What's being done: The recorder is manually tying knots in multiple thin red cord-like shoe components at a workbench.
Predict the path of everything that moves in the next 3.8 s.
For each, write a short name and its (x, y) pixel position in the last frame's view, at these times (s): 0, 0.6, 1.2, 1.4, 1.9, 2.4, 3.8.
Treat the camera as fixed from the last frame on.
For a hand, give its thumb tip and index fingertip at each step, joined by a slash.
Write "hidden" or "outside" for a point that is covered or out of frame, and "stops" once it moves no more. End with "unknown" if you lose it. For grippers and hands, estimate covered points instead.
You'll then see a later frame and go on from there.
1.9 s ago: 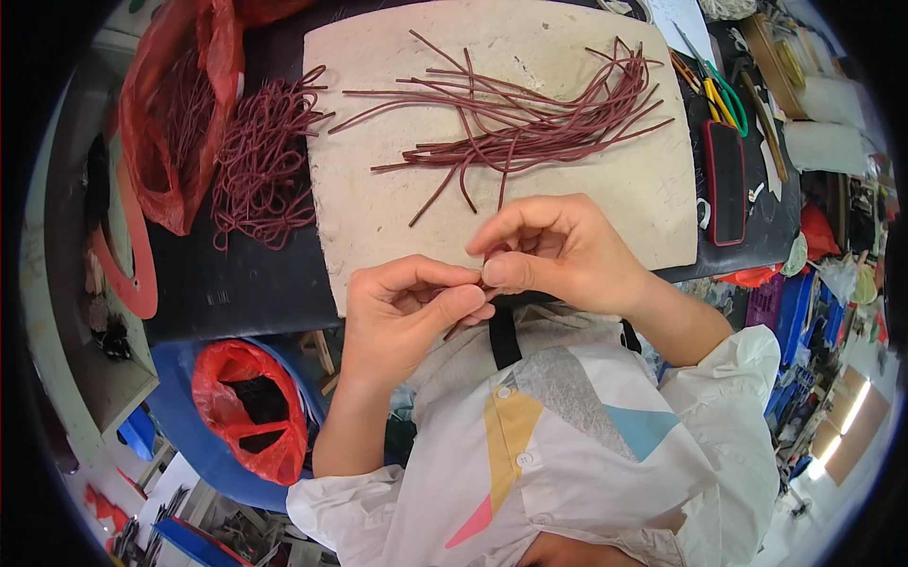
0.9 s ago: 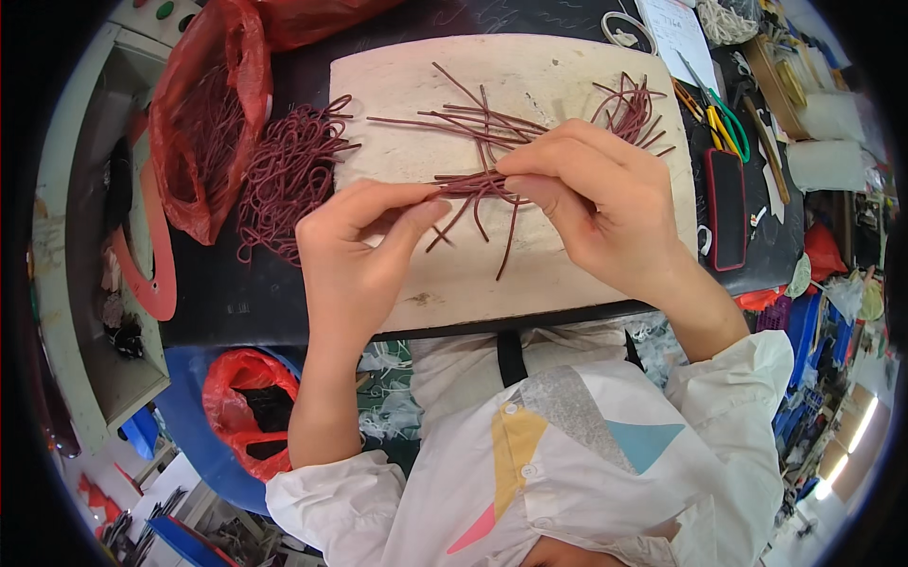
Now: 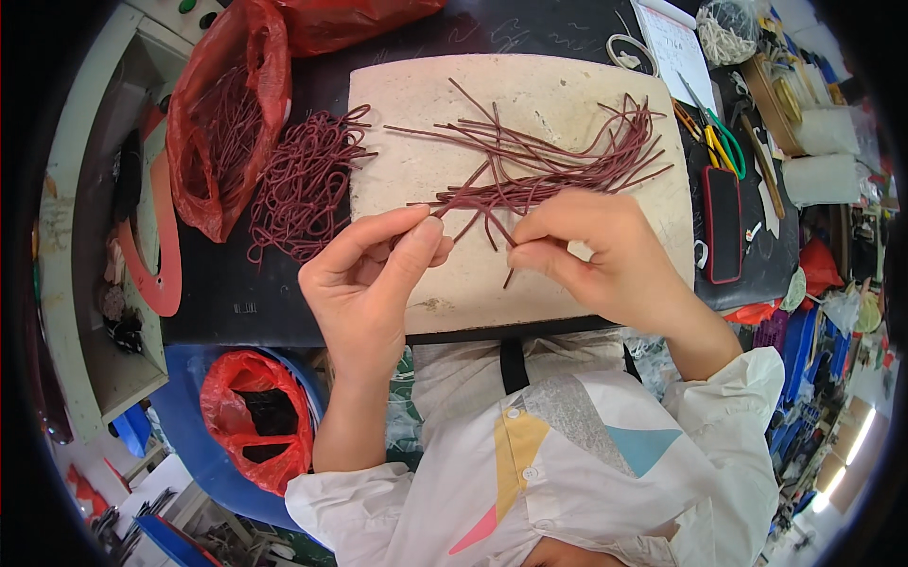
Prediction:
thin dark red cord: (475, 208) (479, 242) (463, 240) (479, 242) (490, 276) (494, 269) (498, 272)
left hand: (428, 235)/(422, 211) (470, 256)/(466, 231) (444, 252)/(445, 235) (472, 249)/(476, 240) (476, 275)/(473, 261) (481, 287)/(476, 278) (475, 269)/(483, 256)
right hand: (525, 252)/(533, 247) (506, 240)/(511, 206) (511, 262)/(515, 242) (496, 270)/(503, 249) (503, 260)/(489, 253) (525, 276)/(518, 265) (524, 260)/(506, 244)

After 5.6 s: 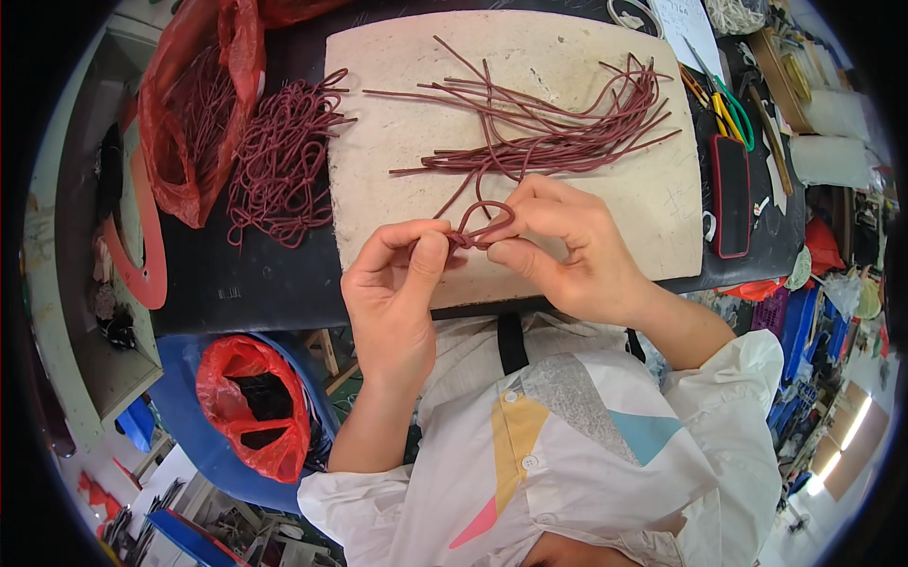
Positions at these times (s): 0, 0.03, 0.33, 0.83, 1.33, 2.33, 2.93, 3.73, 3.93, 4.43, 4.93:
thin dark red cord: (465, 238) (465, 238) (454, 257) (491, 249) (483, 252) (490, 241) (487, 227) (483, 240) (489, 246) (489, 228) (484, 237)
left hand: (435, 238)/(441, 225) (436, 235)/(441, 223) (404, 242)/(419, 239) (477, 262)/(483, 256) (465, 259)/(479, 241) (455, 261)/(470, 258) (454, 243)/(470, 236) (467, 255)/(464, 226) (471, 265)/(461, 231) (453, 255)/(451, 230) (451, 255)/(450, 236)
right hand: (500, 253)/(497, 241) (500, 251)/(497, 240) (503, 276)/(505, 262) (502, 246)/(500, 231) (507, 230)/(498, 224) (512, 219)/(492, 227) (486, 244)/(478, 233) (523, 208)/(510, 205) (515, 221)/(502, 225) (516, 216)/(496, 216) (485, 254)/(484, 239)

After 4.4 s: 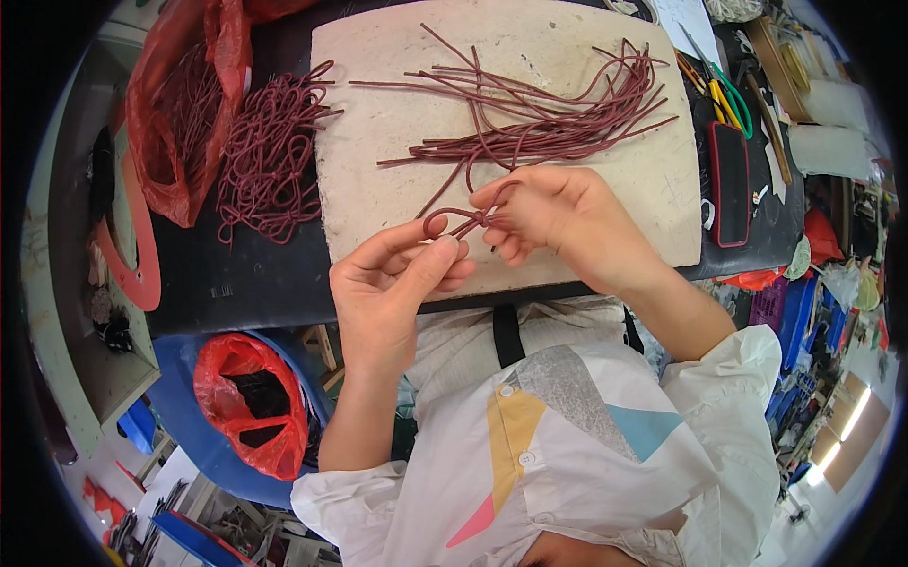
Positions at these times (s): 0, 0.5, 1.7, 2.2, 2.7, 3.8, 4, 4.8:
thin dark red cord: hidden hidden (479, 151) (480, 194) (480, 189) (491, 255) (448, 210) (484, 245)
left hand: (443, 246)/(441, 221) (441, 246)/(439, 227) (439, 178)/(424, 145) (459, 209)/(452, 172) (437, 207)/(428, 182) (470, 260)/(471, 240) (415, 208)/(419, 191) (466, 247)/(466, 226)
right hand: (507, 205)/(486, 205) (475, 245)/(474, 230) (521, 158)/(514, 135) (501, 203)/(488, 187) (531, 194)/(542, 181) (504, 139)/(488, 128) (493, 237)/(491, 231) (499, 225)/(481, 220)

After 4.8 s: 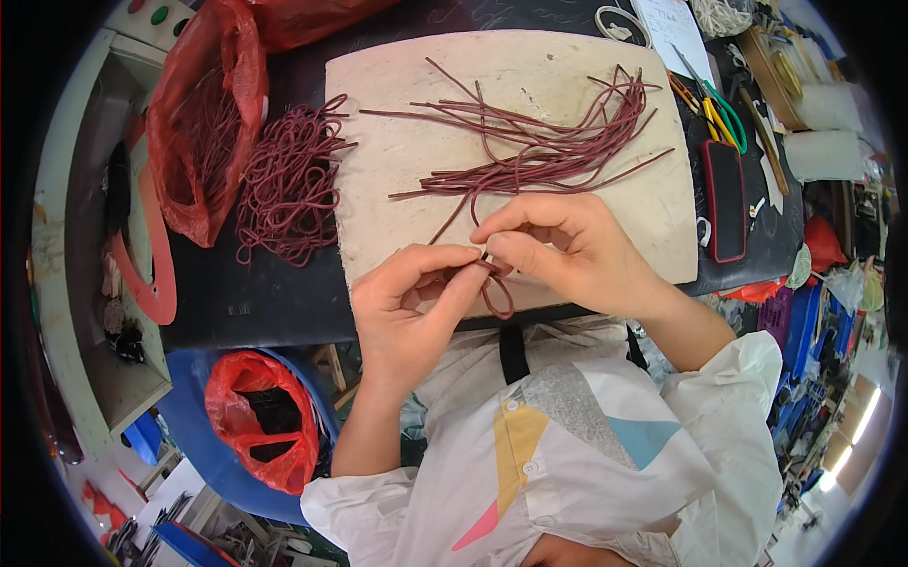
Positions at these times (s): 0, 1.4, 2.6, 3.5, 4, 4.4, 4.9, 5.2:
thin dark red cord: (490, 269) (484, 263) (476, 252) (457, 252) (441, 248) (474, 253) (473, 251) (471, 261)
left hand: (473, 271)/(473, 252) (461, 262)/(468, 251) (458, 255)/(458, 238) (423, 250)/(431, 245) (414, 241)/(419, 235) (462, 263)/(446, 231) (454, 260)/(456, 237) (466, 280)/(461, 242)
right hand: (503, 251)/(486, 247) (507, 246)/(497, 216) (503, 244)/(504, 233) (491, 266)/(487, 258) (499, 258)/(492, 241) (503, 243)/(498, 236) (498, 245)/(485, 235) (496, 250)/(491, 242)

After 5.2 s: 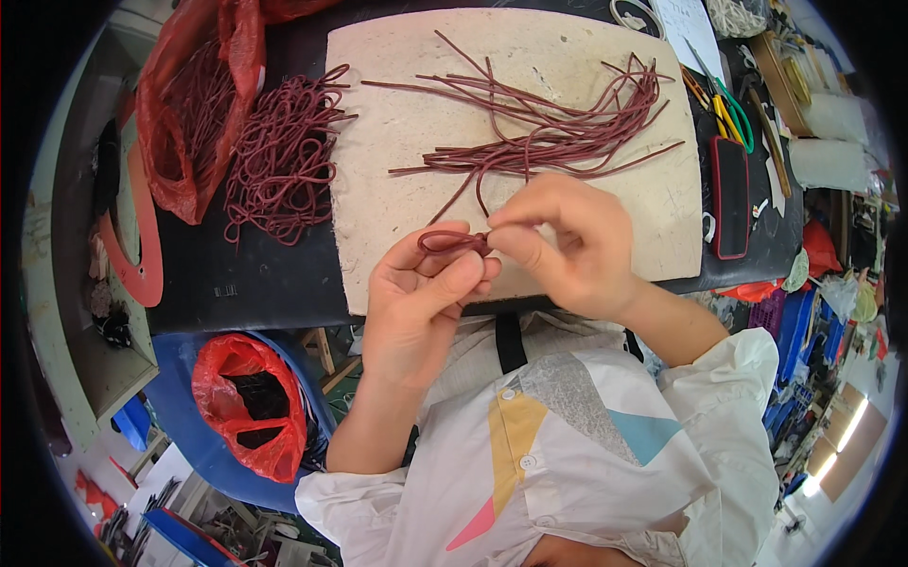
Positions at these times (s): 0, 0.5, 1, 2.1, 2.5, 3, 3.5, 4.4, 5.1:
thin dark red cord: (475, 242) (481, 236) (469, 241) (509, 292) (490, 305) hidden hidden (324, 183) (324, 183)
thin dark red cord: (526, 159) (526, 159) (526, 159) (526, 159) (526, 159) (524, 135) (441, 150) (507, 149) (511, 270)
left hand: (469, 263)/(464, 222) (440, 246)/(447, 221) (454, 261)/(442, 229) (493, 290)/(497, 289) (483, 324)/(485, 314) (364, 166)/(353, 131) (419, 173)/(412, 158) (451, 202)/(438, 172) (506, 276)/(509, 261)
right hand: (503, 232)/(498, 223) (512, 201)/(498, 215) (490, 244)/(472, 237) (500, 248)/(501, 275) (518, 327)/(515, 318) (559, 134)/(542, 128) (498, 165)/(482, 147) (511, 191)/(503, 183) (483, 150)/(458, 127)

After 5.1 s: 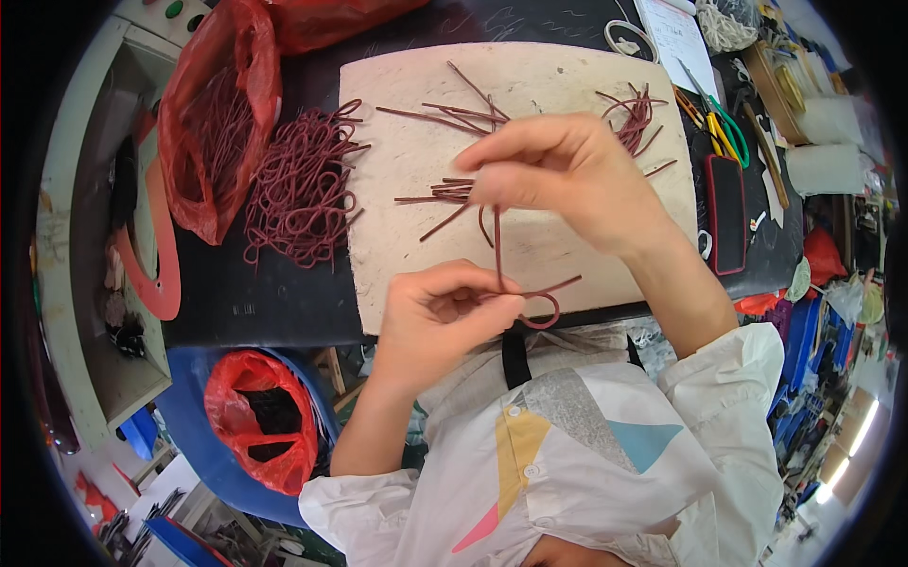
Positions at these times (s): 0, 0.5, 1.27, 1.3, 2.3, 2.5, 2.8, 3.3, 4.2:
thin dark red cord: (511, 293) (485, 250) (496, 299) (496, 299) (492, 270) (490, 279) (489, 276) (482, 266) (469, 262)
left hand: (508, 298)/(511, 285) (474, 268)/(476, 251) (482, 297)/(472, 277) (483, 298)/(471, 277) (474, 287)/(474, 267) (466, 280)/(473, 269) (471, 278)/(474, 263) (464, 267)/(465, 255) (442, 264)/(448, 251)
right hand: (484, 187)/(462, 165) (488, 262)/(485, 230) (513, 292)/(503, 281) (514, 297)/(506, 286) (511, 252)/(502, 232) (510, 270)/(500, 245) (514, 268)/(501, 244) (506, 259)/(506, 248) (492, 280)/(490, 269)

